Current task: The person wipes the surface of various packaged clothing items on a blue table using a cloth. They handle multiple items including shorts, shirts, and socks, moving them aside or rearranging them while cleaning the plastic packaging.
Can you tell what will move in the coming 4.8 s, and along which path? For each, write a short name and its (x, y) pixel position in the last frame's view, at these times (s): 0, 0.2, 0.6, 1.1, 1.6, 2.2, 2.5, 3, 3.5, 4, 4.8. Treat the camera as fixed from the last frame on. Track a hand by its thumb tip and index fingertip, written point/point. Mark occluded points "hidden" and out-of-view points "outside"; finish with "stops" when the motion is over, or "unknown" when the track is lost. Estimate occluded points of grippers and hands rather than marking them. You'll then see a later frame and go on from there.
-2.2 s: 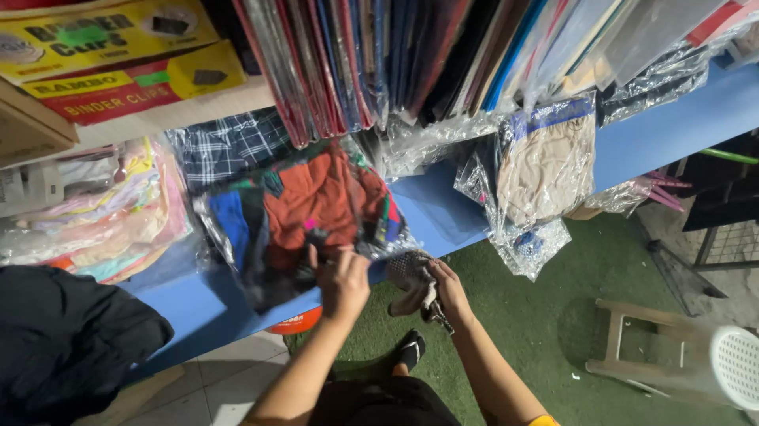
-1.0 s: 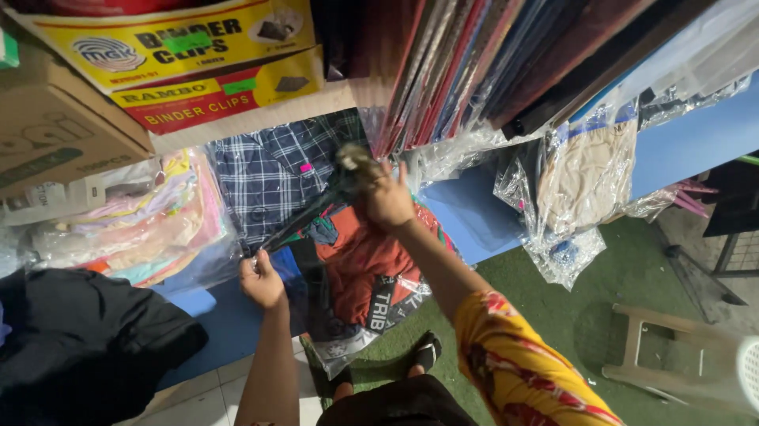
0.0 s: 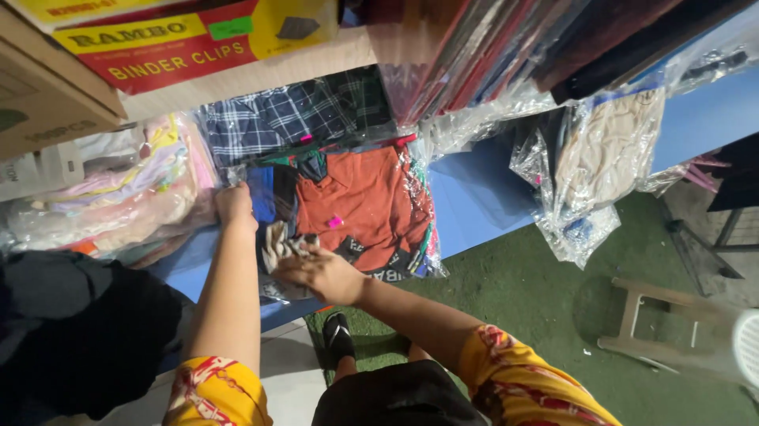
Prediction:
beige wiping cloth: (282, 246) (292, 303) (315, 231) (469, 195) (372, 148) (419, 190) (425, 274) (473, 229) (315, 182) (417, 168) (281, 273)
plastic pack of orange and olive boxer briefs: (344, 215) (341, 217) (338, 207) (336, 206) (337, 211) (333, 223) (340, 250) (362, 222) (364, 234) (352, 234) (362, 242)
left hand: (250, 190)/(254, 199) (240, 179)/(243, 182) (283, 234)/(262, 209) (290, 218)/(269, 198) (304, 190)/(288, 167) (263, 171)/(247, 169) (281, 201)/(276, 192) (285, 291)/(287, 286) (320, 253)/(300, 222) (320, 248)/(304, 218) (317, 372)/(324, 367)
right hand: (309, 286)/(275, 271) (343, 318)/(304, 317) (322, 271)/(305, 247) (464, 216)/(465, 193) (365, 197)/(362, 161) (395, 203)/(431, 180) (412, 245)/(417, 227) (487, 235)/(490, 212) (296, 235)/(286, 199) (395, 203)/(405, 171) (306, 291)/(276, 281)

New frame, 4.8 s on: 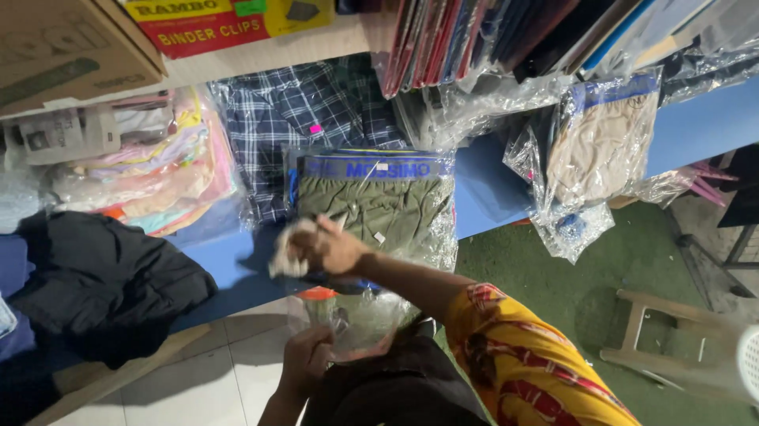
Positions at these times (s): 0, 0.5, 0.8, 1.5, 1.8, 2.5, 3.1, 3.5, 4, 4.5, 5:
beige wiping cloth: (291, 248) (314, 186) (352, 219) (339, 249) (292, 292) (328, 281) (448, 311) (428, 255) (296, 232) (496, 191) (386, 248)
plastic pack of orange and olive boxer briefs: (370, 219) (374, 210) (374, 210) (364, 204) (362, 199) (363, 204) (354, 207) (367, 212) (372, 209) (369, 211) (398, 224)
left hand: (319, 343)/(326, 340) (310, 278)/(306, 258) (322, 261)/(301, 233) (275, 318)/(251, 312) (306, 299)/(321, 288) (291, 309)/(297, 306) (265, 308)/(270, 294) (271, 229)/(285, 219) (271, 238)/(287, 229) (271, 230)/(290, 216) (316, 256)/(358, 222)
right hand: (314, 267)/(286, 256) (328, 229)/(322, 200) (373, 249)/(369, 222) (373, 290)/(353, 252) (311, 332)/(301, 294) (339, 314)/(331, 289) (447, 296)/(447, 287) (458, 234)/(449, 210) (306, 265)/(293, 241) (484, 229)/(490, 204) (353, 293)/(349, 273)

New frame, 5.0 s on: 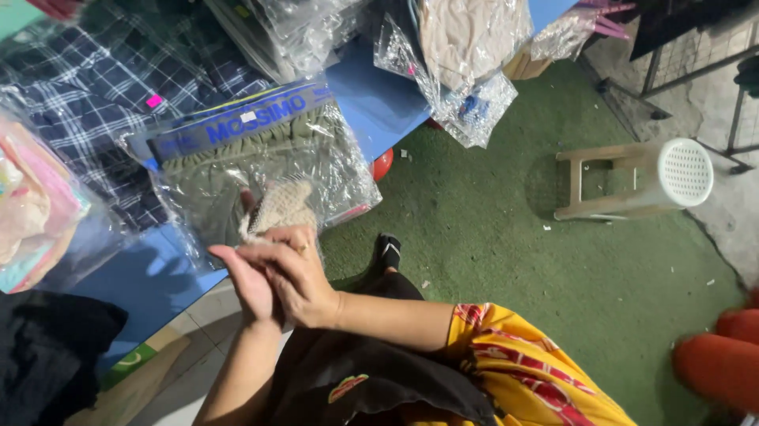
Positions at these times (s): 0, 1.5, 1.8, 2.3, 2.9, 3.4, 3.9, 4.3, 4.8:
beige wiping cloth: (282, 208) (268, 265) (435, 220) (473, 263) (425, 242) (369, 218) (365, 201) (332, 252) (366, 202)
plastic pack of orange and olive boxer briefs: (259, 178) (250, 177) (244, 174) (251, 181) (250, 179) (264, 179) (273, 175) (287, 173) (285, 120)
left hand: (213, 246)/(253, 193) (247, 349)/(244, 350) (243, 343)/(238, 343) (248, 346)/(241, 345) (215, 325)/(224, 318) (201, 278)/(195, 278) (209, 219)/(205, 228) (219, 216)/(222, 220) (154, 165)/(187, 147)
right hand: (266, 268)/(249, 249) (321, 268)/(311, 261) (451, 192)/(451, 179) (444, 244)/(445, 244) (378, 226)/(361, 211) (389, 200)/(387, 193) (375, 170)/(388, 156) (325, 240)/(321, 207) (372, 172)/(368, 133)

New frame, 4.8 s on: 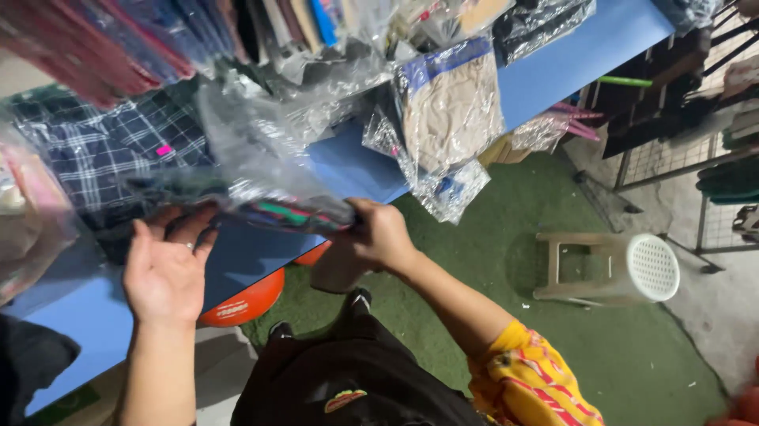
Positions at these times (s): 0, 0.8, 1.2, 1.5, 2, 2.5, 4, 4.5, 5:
beige wiping cloth: (338, 266) (536, 141) (465, 132) (472, 129) (447, 133) (152, 276) (192, 138) (194, 251) (257, 221)
plastic pack of orange and olive boxer briefs: (267, 189) (457, 126) (439, 129) (439, 127) (422, 127) stops
plastic pack of navy plaid shorts: (136, 154) (136, 154) (136, 154) (166, 213) (156, 229) (189, 261) (184, 256) stops
left hand: (137, 227)/(171, 211) (317, 243)/(326, 242) (217, 265)/(214, 272) (154, 262)/(154, 293) (201, 301)/(199, 305) (202, 374)/(200, 375) (175, 282)/(115, 273) (148, 275)/(109, 258) (149, 274)/(106, 260)
right hand: (345, 238)/(344, 203) (528, 84)/(520, 74) (458, 100)/(490, 62) (477, 96)/(508, 72) (470, 103)/(473, 99) (184, 321)/(187, 294) (235, 169)/(205, 142) (153, 285)/(141, 253) (259, 221)/(247, 207)

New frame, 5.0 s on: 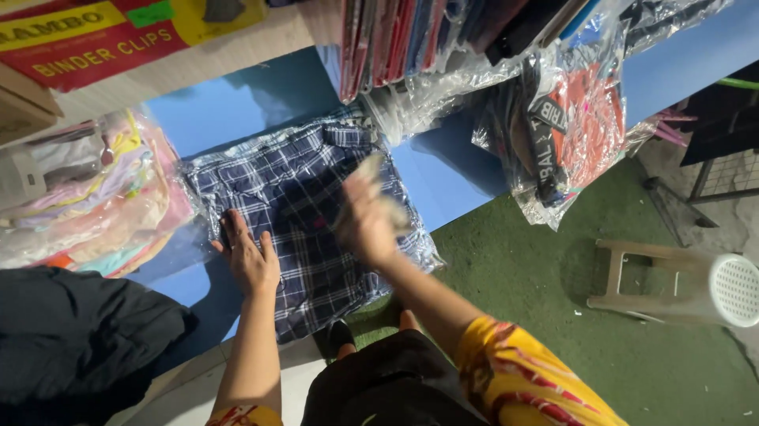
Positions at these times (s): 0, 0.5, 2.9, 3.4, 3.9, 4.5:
beige wiping cloth: (374, 195) (377, 203) (218, 151) (357, 177) (457, 256) (441, 191)
plastic pack of navy plaid shorts: (311, 222) (311, 222) hidden hidden (240, 257) (324, 229)
right hand: (373, 196)/(369, 181) (360, 249)/(363, 215) (191, 179)/(166, 159) (329, 182)/(329, 156) (464, 230)/(469, 214) (444, 202)/(444, 178)

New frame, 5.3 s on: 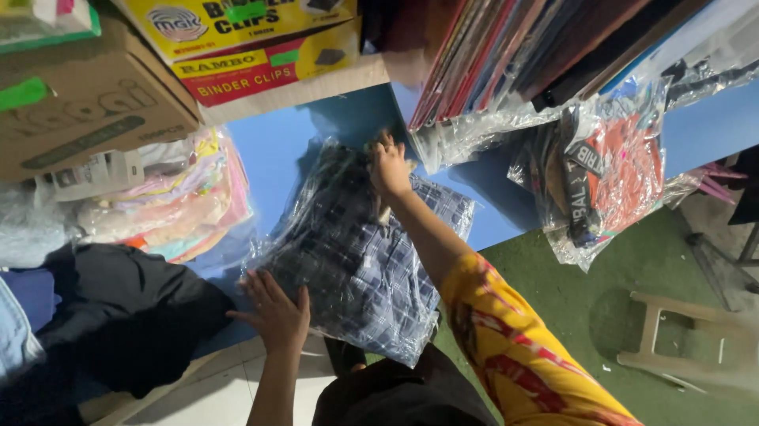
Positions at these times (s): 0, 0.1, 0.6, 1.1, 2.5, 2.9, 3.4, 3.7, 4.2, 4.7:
beige wiping cloth: (382, 178) (362, 165) (447, 188) (391, 244) hidden (467, 302) (453, 298) (430, 215) (447, 269) (484, 279)
plastic pack of navy plaid shorts: (362, 251) (362, 251) (362, 251) (362, 251) (369, 281) (372, 270) (359, 262) (333, 193) (339, 165) (367, 163)
left hand: (302, 287)/(259, 269) (297, 284)/(266, 267) (295, 266)/(283, 245) (325, 253)/(318, 231) (365, 300)/(374, 295) (342, 200)/(343, 186) (309, 285)/(287, 265) (266, 189)/(239, 161) (302, 227)/(269, 206) (476, 232)/(488, 230)
right hand: (366, 168)/(364, 145) (361, 180)/(365, 160) (449, 202)/(445, 178) (400, 277)/(386, 254) (457, 260)/(453, 247) (436, 255)/(449, 261) (428, 254)/(437, 226) (410, 158)/(428, 133) (455, 248)/(461, 236) (502, 262)/(499, 251)

